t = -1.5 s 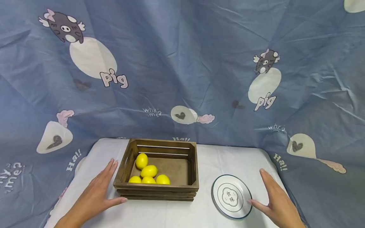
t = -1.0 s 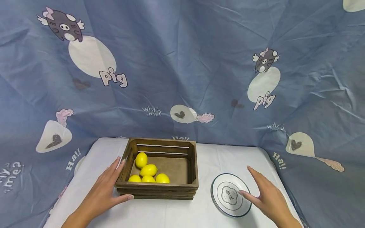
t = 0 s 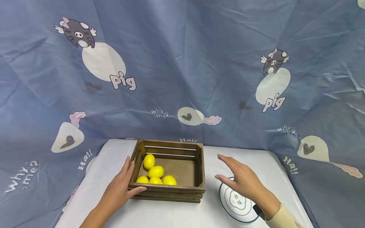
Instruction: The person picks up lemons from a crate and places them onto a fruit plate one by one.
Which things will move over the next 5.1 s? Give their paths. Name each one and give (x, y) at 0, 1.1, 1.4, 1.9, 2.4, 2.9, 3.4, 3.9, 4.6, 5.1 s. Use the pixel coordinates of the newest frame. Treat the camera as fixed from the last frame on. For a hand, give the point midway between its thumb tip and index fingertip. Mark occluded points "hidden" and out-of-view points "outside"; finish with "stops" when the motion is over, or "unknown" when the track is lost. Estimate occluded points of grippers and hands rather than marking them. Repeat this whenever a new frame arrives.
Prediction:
right hand: (214, 166) (189, 155) (187, 152) (182, 152) (175, 155) (166, 157) (160, 163) (161, 171) (163, 177) (165, 180)

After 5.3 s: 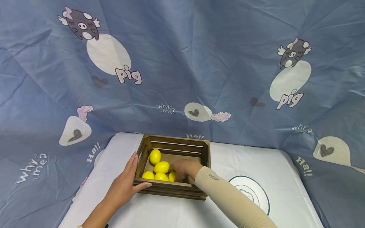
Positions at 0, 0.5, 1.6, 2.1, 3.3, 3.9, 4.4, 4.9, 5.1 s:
yellow lemon: (173, 177) (173, 178) (173, 179) (175, 178) (174, 173) (178, 166) (186, 165) (187, 171) (188, 175)
right hand: (169, 177) (169, 177) (171, 179) (171, 180) (171, 176) (176, 169) (182, 166) (181, 172) (183, 175)

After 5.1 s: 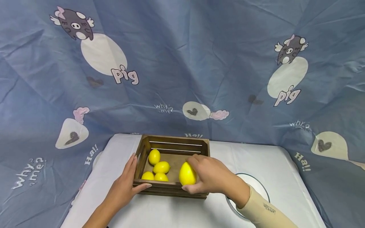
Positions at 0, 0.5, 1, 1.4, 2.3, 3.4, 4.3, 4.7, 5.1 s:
yellow lemon: (188, 175) (200, 183) (215, 189) (227, 191) (247, 192) (250, 195) (248, 194) (247, 194) (245, 189)
right hand: (183, 175) (193, 184) (207, 190) (218, 191) (240, 190) stops

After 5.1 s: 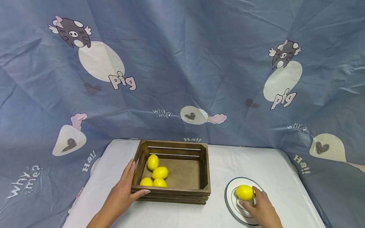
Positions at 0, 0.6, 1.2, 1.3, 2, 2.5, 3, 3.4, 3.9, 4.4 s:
right hand: (242, 195) (249, 185) (245, 173) (243, 170) (212, 159) (186, 158) (158, 159) (151, 163) (144, 169) (145, 171)

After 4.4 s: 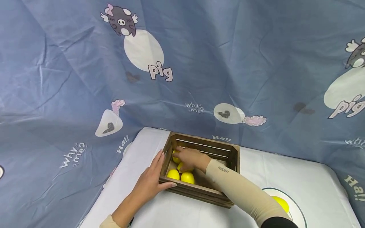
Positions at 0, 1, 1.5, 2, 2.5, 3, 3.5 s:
yellow lemon: (176, 157) (180, 161) (181, 162) (178, 159) (174, 154) (177, 147) (193, 146)
right hand: (172, 164) (174, 163) (176, 164) (174, 161) (168, 155) (170, 148) (185, 146)

